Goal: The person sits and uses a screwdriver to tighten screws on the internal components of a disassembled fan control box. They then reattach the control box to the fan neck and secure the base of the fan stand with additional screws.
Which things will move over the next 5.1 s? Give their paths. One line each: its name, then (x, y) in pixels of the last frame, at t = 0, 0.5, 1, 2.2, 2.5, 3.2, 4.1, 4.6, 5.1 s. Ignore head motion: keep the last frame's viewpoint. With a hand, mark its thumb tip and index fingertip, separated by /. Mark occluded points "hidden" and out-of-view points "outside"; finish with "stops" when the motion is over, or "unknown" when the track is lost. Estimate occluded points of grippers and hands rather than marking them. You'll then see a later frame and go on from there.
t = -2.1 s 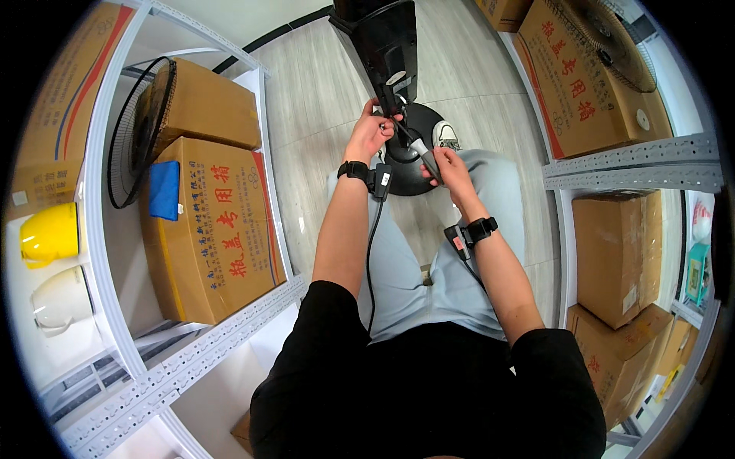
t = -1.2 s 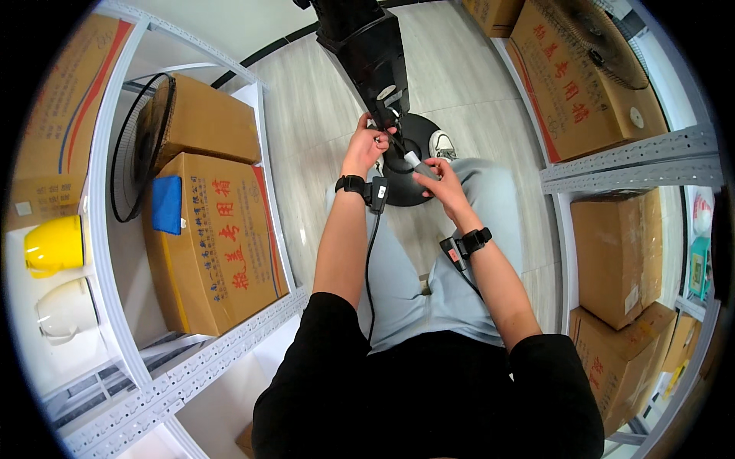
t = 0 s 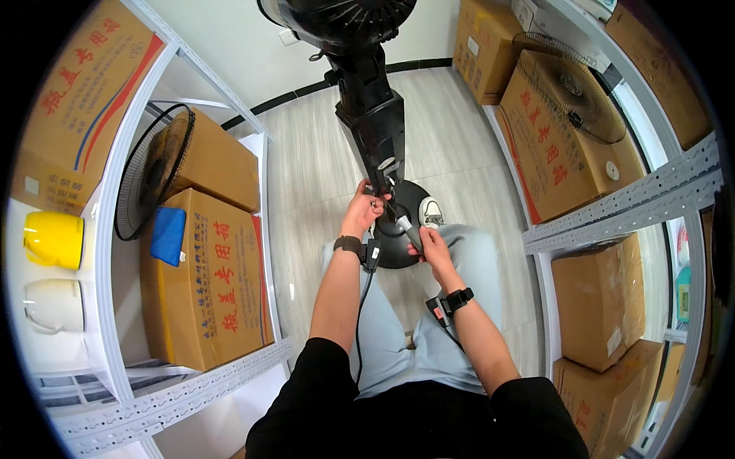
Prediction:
gray and white screwdriver: (405, 226) (406, 225) (406, 225) (405, 223) (403, 224) (402, 224) (405, 225) (420, 233) (433, 239)
handful of small silver screws: (374, 205) (376, 206) (376, 203) (374, 203) (374, 203) (373, 203) (374, 203) (374, 217) (395, 220)
left hand: (378, 202)/(371, 179) (380, 202)/(373, 178) (379, 200)/(373, 180) (378, 199)/(373, 178) (376, 199)/(371, 178) (376, 198)/(371, 178) (377, 199)/(372, 179) (378, 206)/(382, 205) (398, 201)/(406, 206)
right hand: (414, 230)/(415, 231) (414, 234)/(417, 231) (411, 236)/(416, 231) (412, 233)/(415, 230) (410, 237)/(412, 232) (408, 238)/(411, 234) (409, 238)/(413, 233) (424, 250)/(427, 241) (438, 258)/(442, 247)

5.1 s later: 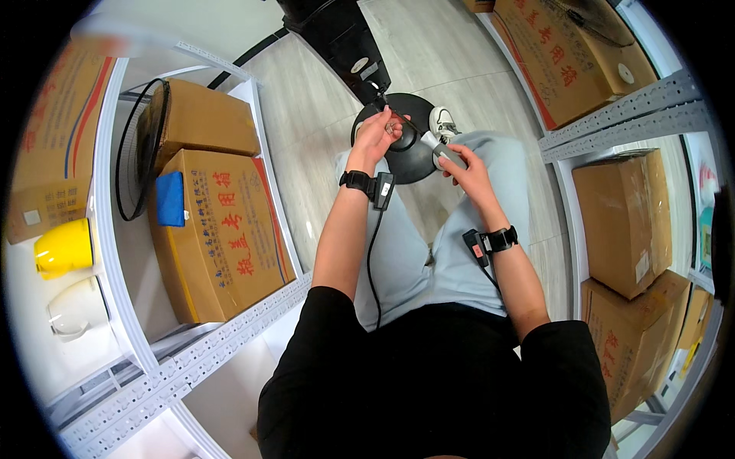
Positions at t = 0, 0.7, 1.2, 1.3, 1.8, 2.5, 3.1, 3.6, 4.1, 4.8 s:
gray and white screwdriver: (432, 141) (448, 135) (454, 138) (456, 138) (459, 136) (440, 135) (429, 120) (425, 116) (419, 115) (419, 114)
left hand: (389, 108)/(400, 112) (403, 99)/(409, 96) (405, 102)/(409, 102) (405, 104)/(410, 104) (406, 104)/(410, 107) (397, 98)/(403, 103) (373, 108)/(350, 91) (375, 104)/(358, 92) stops
right hand: (440, 161)/(444, 149) (456, 155)/(460, 145) (463, 157)/(468, 145) (466, 159)/(471, 144) (470, 158)/(473, 140) (450, 145)/(448, 145) (439, 128)/(438, 130) (432, 124)/(433, 125) (428, 121)/(430, 120) (428, 120)/(432, 124)

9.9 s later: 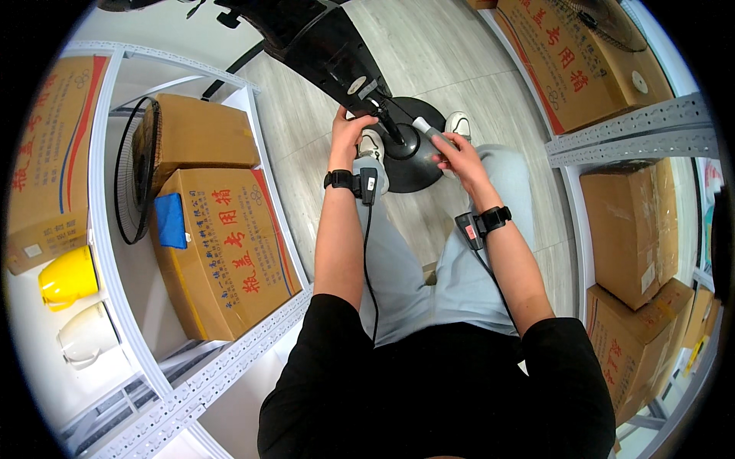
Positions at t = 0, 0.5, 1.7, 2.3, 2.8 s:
gray and white screwdriver: (424, 126) (423, 128) (426, 169) (428, 170) (444, 162)
handful of small silver screws: hidden hidden (372, 152) (373, 153) (376, 130)
left hand: (376, 120)/(360, 103) (376, 119)/(360, 103) (364, 132)/(373, 133) (367, 129)/(380, 127) (364, 104)/(380, 101)
right hand: (436, 136)/(436, 137) (438, 135)/(436, 138) (440, 192)/(443, 174) (440, 192)/(444, 176) (456, 194)/(467, 168)

